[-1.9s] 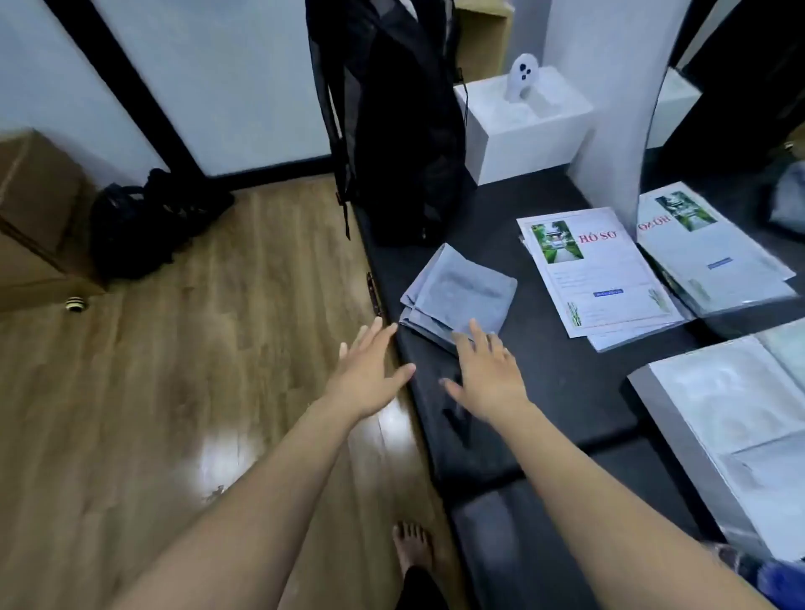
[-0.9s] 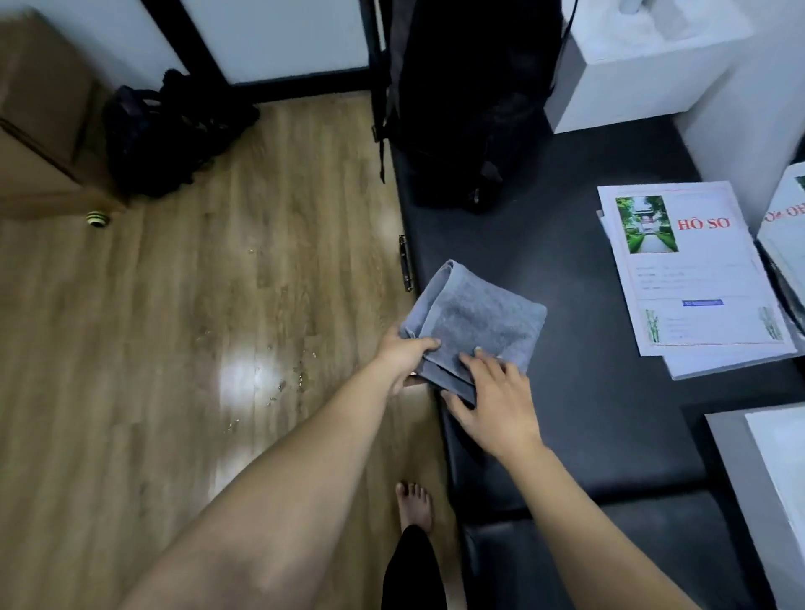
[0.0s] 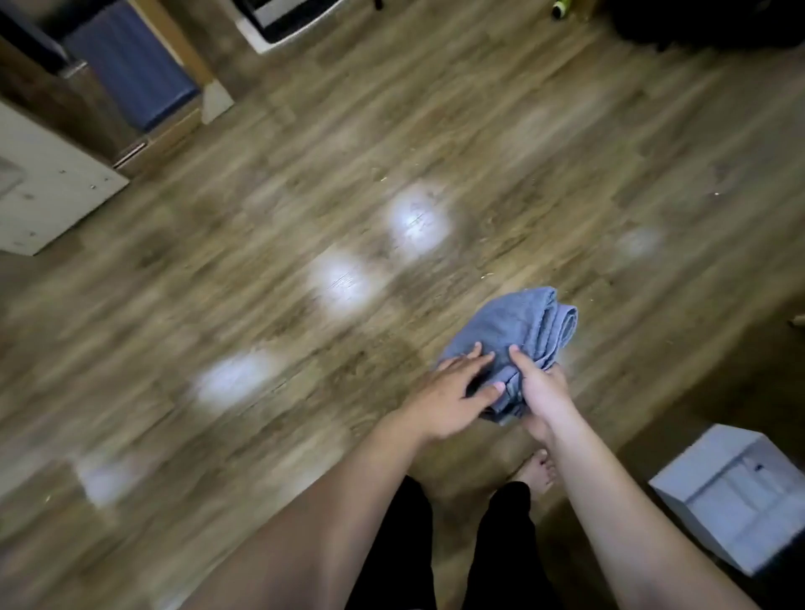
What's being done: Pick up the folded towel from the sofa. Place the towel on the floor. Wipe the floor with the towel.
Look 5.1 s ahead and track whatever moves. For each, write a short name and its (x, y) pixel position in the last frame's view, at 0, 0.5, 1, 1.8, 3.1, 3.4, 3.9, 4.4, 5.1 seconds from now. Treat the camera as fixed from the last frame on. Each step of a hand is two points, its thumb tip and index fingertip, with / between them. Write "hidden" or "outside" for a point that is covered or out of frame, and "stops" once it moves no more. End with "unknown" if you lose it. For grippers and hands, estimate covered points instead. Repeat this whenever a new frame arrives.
blue-gray towel: (513, 346) (343, 369) (360, 340) (374, 348) (338, 328) (356, 351) (438, 317) (357, 329) (347, 284)
left hand: (489, 389)/(481, 357) (354, 379)/(340, 354) (367, 352)/(355, 332) (376, 369)/(366, 346) (313, 351)/(299, 354) (314, 351)/(297, 354) (347, 338)/(312, 330) (322, 325)/(310, 322) (316, 305)/(301, 307)
right hand: (503, 354)/(501, 349) (357, 366)/(354, 371) (368, 341)/(366, 345) (372, 353)/(368, 331) (329, 347)/(324, 322) (352, 370)/(343, 352) (425, 321)/(432, 305) (348, 343)/(341, 328) (335, 291)/(333, 276)

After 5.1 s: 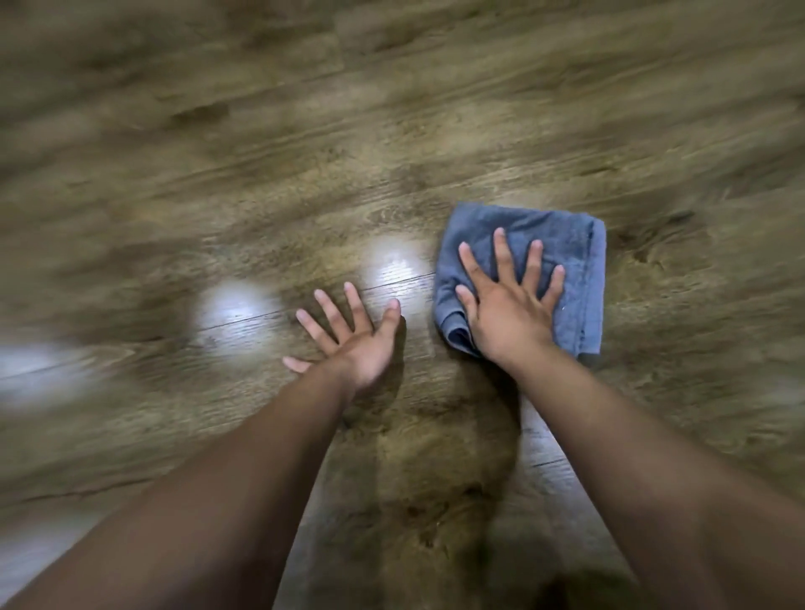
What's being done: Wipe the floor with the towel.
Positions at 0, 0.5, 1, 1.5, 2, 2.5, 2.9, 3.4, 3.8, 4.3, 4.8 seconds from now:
blue-gray towel: (522, 279) (440, 235) (578, 250) (575, 371) outside outside outside outside outside outside outside
left hand: (400, 297)/(354, 284) (410, 287)/(350, 285) (425, 301)/(348, 283) (459, 323)/(381, 281) outside outside/(791, 342) outside/(801, 341) outside/(796, 315) outside/(797, 309) outside/(804, 308) outside/(800, 307)
right hand: (461, 283)/(468, 244) (398, 255)/(391, 219) (516, 251)/(523, 216) (531, 382)/(534, 335) outside outside outside outside outside outside outside

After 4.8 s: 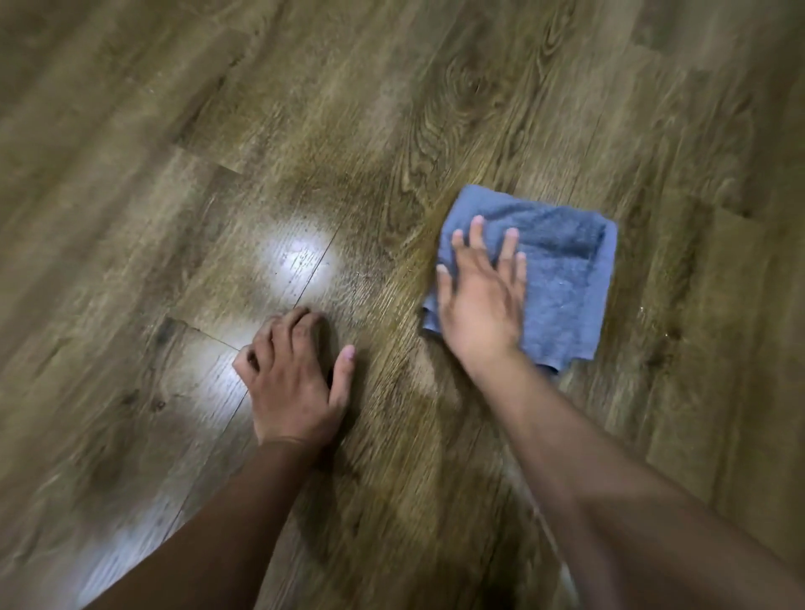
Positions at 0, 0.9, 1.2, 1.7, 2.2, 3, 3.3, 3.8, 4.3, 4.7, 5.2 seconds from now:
blue-gray towel: (523, 277) (732, 426) (765, 425) (756, 392) (682, 343) (729, 305) (658, 344) outside (650, 368) outside (662, 377)
left hand: (344, 344)/(312, 320) (534, 315)/(513, 289) (533, 318)/(513, 298) (526, 320)/(511, 295) (534, 310)/(514, 286) (534, 310)/(513, 285) (526, 310)/(513, 284) (529, 312)/(514, 285) (527, 306)/(514, 284) (528, 308)/(512, 286) (529, 315)/(516, 290)
right hand: (444, 265)/(459, 230) (658, 424)/(698, 373) (675, 405)/(727, 365) (670, 350)/(723, 327) (608, 344)/(619, 299) (659, 277)/(693, 248) (597, 358)/(612, 313) (743, 336)/(772, 312) (596, 396)/(602, 345) (724, 363)/(746, 332) (591, 378)/(608, 332)

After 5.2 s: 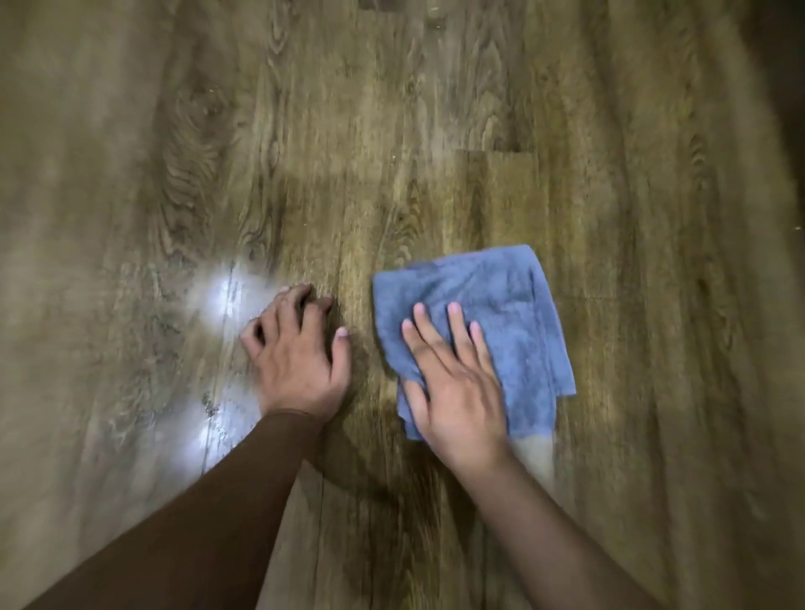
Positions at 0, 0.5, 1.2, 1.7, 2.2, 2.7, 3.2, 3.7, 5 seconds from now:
blue-gray towel: (473, 345) (476, 360) (243, 391) (267, 473) (252, 532) (261, 533) (262, 525) (347, 498) (560, 215)
left hand: (338, 331)/(326, 307) (145, 395)/(100, 369) (106, 407)/(72, 396) (102, 416)/(50, 400) (100, 413)/(23, 408) (90, 416)/(56, 398) (100, 417)/(60, 399) (159, 423)/(133, 389) (382, 135)/(370, 117)
right hand: (412, 371)/(414, 319) (409, 383)/(419, 328) (165, 447)/(163, 384) (219, 600)/(211, 488) outside/(208, 448) (189, 534)/(213, 453) (176, 555)/(237, 455) (296, 497)/(323, 429) (507, 199)/(543, 164)

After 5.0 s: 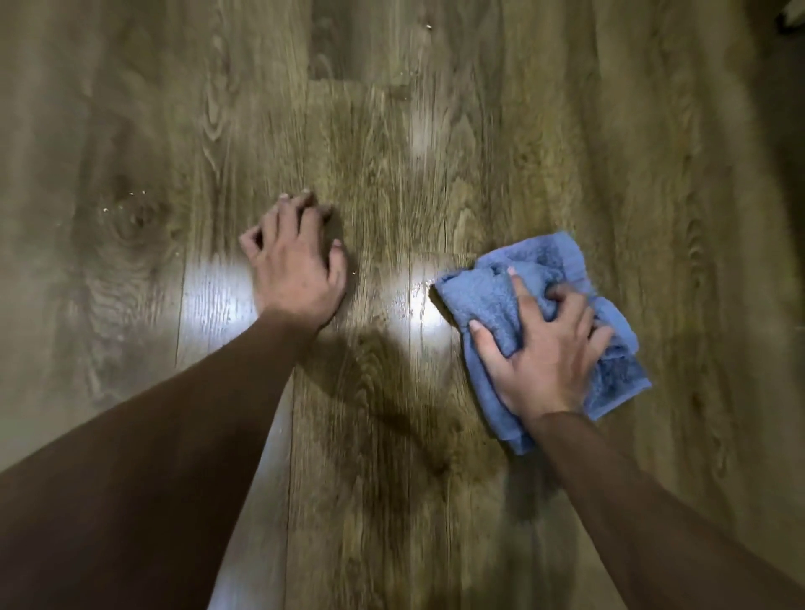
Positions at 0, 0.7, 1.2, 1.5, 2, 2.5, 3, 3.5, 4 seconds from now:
blue-gray towel: (538, 340) (489, 177) (469, 356) (454, 189) (438, 316) (402, 219) (398, 217) (386, 226) (294, 218)
left hand: (335, 244)/(323, 216) (335, 247)/(323, 216) (336, 242)/(325, 218) (344, 224)/(322, 207) (348, 231)/(315, 200) (340, 227)/(284, 179) (114, 238)/outside (134, 249)/(31, 247) (143, 255)/(30, 245)
right hand: (479, 319)/(519, 273) (425, 180)/(456, 136) (405, 365)/(428, 305) (393, 168)/(430, 131) (369, 324)/(401, 273) (339, 222)/(363, 174) (339, 220)/(370, 175) (318, 251)/(341, 199) (241, 246)/(243, 189)

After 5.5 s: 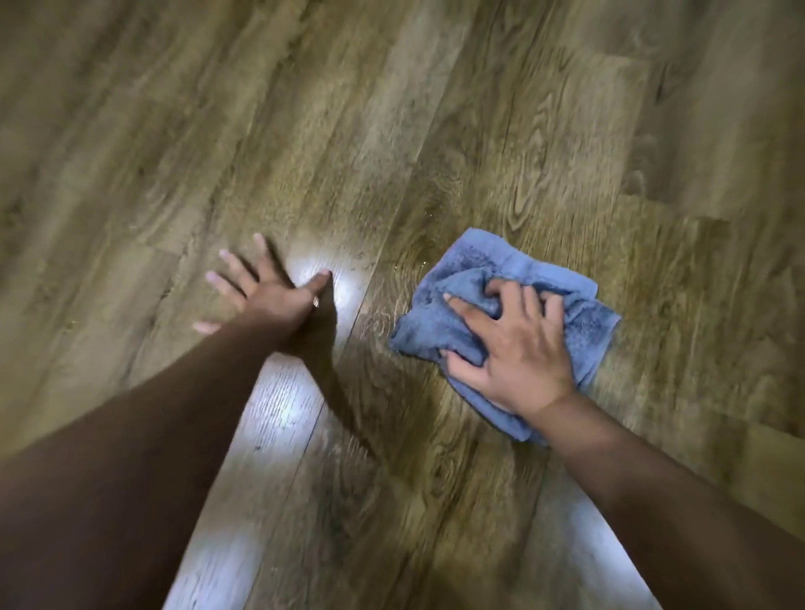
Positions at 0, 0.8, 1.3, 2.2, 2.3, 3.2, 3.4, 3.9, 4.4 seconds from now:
blue-gray towel: (506, 330) (429, 211) (427, 334) (432, 349) (426, 334) (419, 205) (418, 204) (330, 267) (383, 222)
left hand: (333, 272)/(264, 238) (317, 246)/(260, 234) (306, 245)/(258, 236) (297, 250)/(244, 226) (295, 249)/(242, 226) (261, 288)/(168, 258) (263, 295)/(167, 259) (265, 302)/(164, 260) (267, 301)/(169, 260)
right hand: (446, 349)/(458, 295) (374, 236)/(390, 186) (370, 350)/(384, 297) (375, 369)/(388, 312) (370, 354)/(384, 300) (357, 207)/(386, 170) (358, 208)/(387, 170) (282, 293)/(282, 242) (332, 255)/(343, 208)

